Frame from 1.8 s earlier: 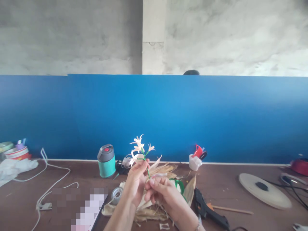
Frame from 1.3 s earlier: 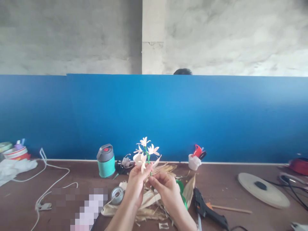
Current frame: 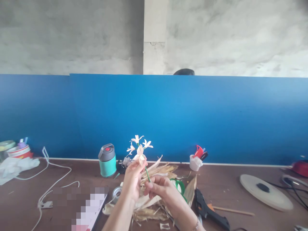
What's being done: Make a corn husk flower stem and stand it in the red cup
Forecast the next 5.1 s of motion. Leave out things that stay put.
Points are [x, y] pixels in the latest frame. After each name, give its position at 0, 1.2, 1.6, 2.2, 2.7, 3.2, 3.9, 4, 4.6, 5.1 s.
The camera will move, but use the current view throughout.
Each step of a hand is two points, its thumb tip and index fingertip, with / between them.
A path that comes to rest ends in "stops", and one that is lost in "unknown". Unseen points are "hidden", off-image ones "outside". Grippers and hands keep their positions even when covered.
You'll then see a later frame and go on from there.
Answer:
white corn husk flower stem: [141, 153] [137, 133] [139, 140] [141, 140] [143, 141] [150, 145] [156, 150] [157, 151] [155, 149] [153, 145]
left hand: [146, 159]/[146, 162] [137, 143]/[137, 144] [139, 149]/[138, 150] [140, 152]/[140, 152] [140, 154]/[142, 154] [142, 156]/[143, 155] [144, 158]/[146, 158] [144, 159]/[146, 158] [144, 158]/[146, 157] [143, 156]/[145, 156]
right hand: [148, 183]/[148, 191] [152, 175]/[151, 176] [151, 177]/[150, 179] [152, 177]/[149, 181] stops

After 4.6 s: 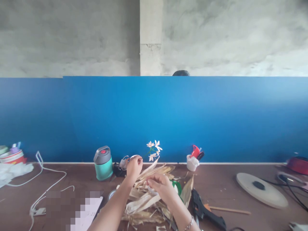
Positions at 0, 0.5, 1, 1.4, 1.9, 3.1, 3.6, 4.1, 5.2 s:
white corn husk flower stem: [153, 150] [150, 146] [137, 141] [134, 141] [135, 141] [125, 150] [122, 159] [118, 168] [124, 173]
black-handled scissors: hidden hidden hidden hidden hidden outside outside [184, 221] [170, 195]
left hand: [141, 159]/[143, 159] [140, 158]/[142, 157] [135, 156]/[135, 156] [135, 156]/[135, 157] [136, 155]/[135, 157] [143, 165]/[142, 164] [145, 167]/[144, 171] [144, 167]/[143, 168] [152, 172]/[150, 175]

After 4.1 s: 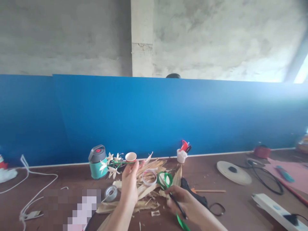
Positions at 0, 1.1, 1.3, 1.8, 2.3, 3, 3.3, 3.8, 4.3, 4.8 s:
white corn husk flower stem: [115, 164] [121, 168] [121, 168] [121, 168] [121, 167] [125, 137] [127, 136] [131, 144] stops
black-handled scissors: [174, 200] [163, 182] [163, 183] [163, 184] [163, 183] [156, 191] [153, 194] [151, 195] [151, 196] [150, 198]
left hand: [139, 161]/[138, 162] [146, 165]/[145, 168] [147, 167]/[147, 170] [148, 167]/[145, 170] [147, 166]/[145, 169] [134, 149]/[134, 152] [131, 146]/[128, 148] [132, 155]/[129, 156] [132, 156]/[129, 157] [132, 157]/[129, 159]
right hand: [167, 201]/[166, 197] [154, 184]/[158, 182] [155, 184]/[158, 185] [154, 184]/[158, 186] [156, 184]/[159, 185] [154, 195]/[157, 191] [153, 199]/[154, 196] [154, 203]/[152, 198] [154, 203]/[152, 198] [153, 209]/[153, 197]

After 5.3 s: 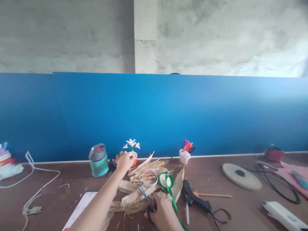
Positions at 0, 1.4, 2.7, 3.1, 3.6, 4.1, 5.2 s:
white corn husk flower stem: [132, 146] [144, 149] [135, 142] [134, 143] [128, 144] [131, 143] [133, 143]
left hand: [134, 155]/[132, 159] [138, 155]/[136, 156] [134, 153]/[134, 154] [135, 152]/[132, 154] [131, 152]/[129, 153] [134, 152]/[131, 153] [134, 153]/[132, 155]
right hand: [150, 215]/[153, 208] [153, 216]/[151, 207] [154, 213]/[150, 200] [154, 213]/[150, 201] [154, 213]/[150, 201] stops

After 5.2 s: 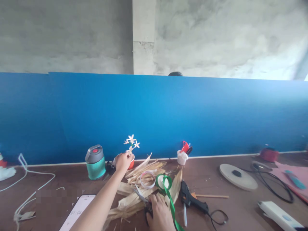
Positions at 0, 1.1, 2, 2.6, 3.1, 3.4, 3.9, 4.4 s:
white corn husk flower stem: [131, 144] [130, 144] [126, 145] [120, 149] [116, 152] [117, 153] [118, 154] [123, 151]
left hand: [132, 154]/[130, 156] [130, 154]/[129, 157] [129, 153]/[128, 156] [126, 154]/[124, 156] [125, 157]/[123, 159] unknown

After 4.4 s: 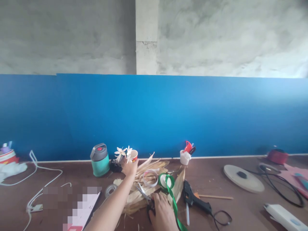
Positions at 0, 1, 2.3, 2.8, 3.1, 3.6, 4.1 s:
white corn husk flower stem: [126, 150] [134, 143] [135, 143] [134, 143] [134, 143] [136, 143] [132, 144]

